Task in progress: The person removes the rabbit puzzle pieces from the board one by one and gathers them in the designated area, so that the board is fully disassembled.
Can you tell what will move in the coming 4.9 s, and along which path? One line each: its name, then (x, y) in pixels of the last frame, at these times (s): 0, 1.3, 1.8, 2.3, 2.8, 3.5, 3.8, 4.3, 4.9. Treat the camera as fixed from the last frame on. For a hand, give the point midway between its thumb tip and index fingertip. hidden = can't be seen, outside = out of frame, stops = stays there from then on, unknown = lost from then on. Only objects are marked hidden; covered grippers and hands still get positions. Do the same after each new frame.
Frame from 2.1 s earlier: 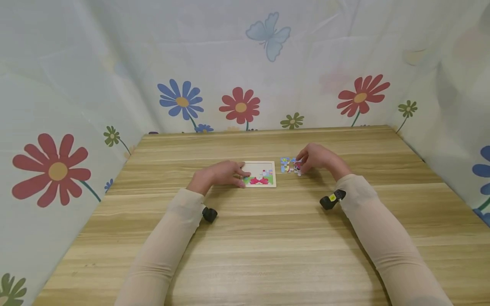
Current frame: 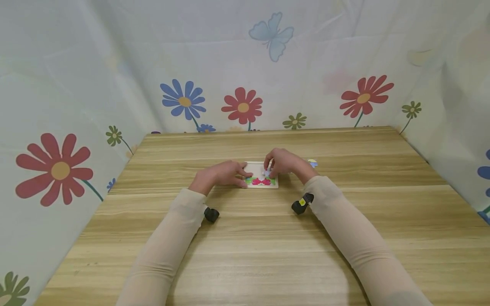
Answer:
light blue and white puzzle piece: (269, 172) (272, 168) (285, 168) (310, 165) (312, 169) stops
right hand: (262, 173) (264, 167) (280, 166) (304, 162) (306, 169) (305, 169) (301, 167) (261, 173) (249, 178)

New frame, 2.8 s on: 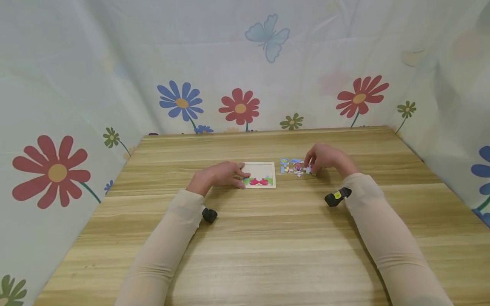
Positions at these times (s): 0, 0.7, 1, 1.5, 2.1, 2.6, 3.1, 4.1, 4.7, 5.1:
green corner puzzle piece: (247, 181) (247, 181) (247, 181) (247, 181) (247, 181) (246, 181) (246, 180) (245, 179) (273, 170) (286, 175)
right hand: (303, 169) (302, 169) (299, 167) (258, 173) (246, 178) (245, 179) (245, 178) (244, 174) (269, 165) (280, 169)

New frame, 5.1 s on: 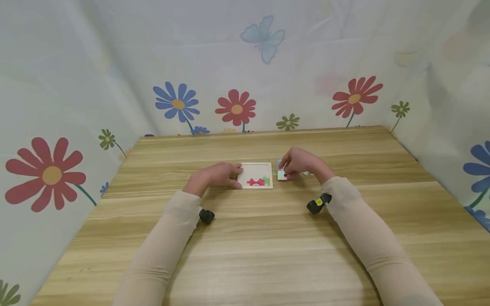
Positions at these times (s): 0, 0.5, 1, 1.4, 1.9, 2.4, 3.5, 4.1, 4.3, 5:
red rabbit-dress puzzle piece: (256, 182) (256, 182) (256, 182) (256, 182) (256, 182) (253, 182) (254, 181) (256, 180) (257, 177) (285, 173)
right hand: (277, 169) (279, 174) (278, 176) (271, 174) (251, 178) (249, 181) (251, 178) (250, 174) (253, 172) (280, 171)

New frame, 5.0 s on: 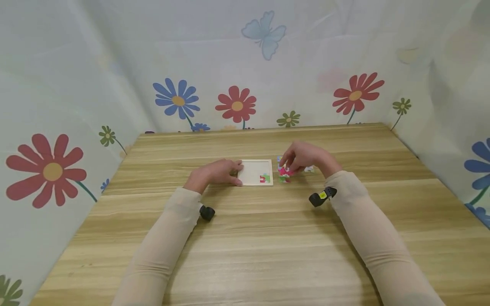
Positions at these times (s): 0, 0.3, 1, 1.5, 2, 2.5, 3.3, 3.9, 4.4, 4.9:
red rabbit-dress puzzle piece: (285, 171) (292, 176) (295, 178) stops
right hand: (280, 168) (287, 173) (292, 174) (285, 173) (261, 174) stops

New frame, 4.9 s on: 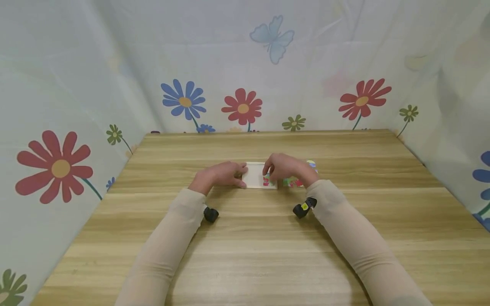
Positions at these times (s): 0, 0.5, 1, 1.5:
green and red corner puzzle piece: (269, 181) (269, 180) (295, 173) (315, 177)
right hand: (263, 177) (264, 176) (290, 169) (310, 173)

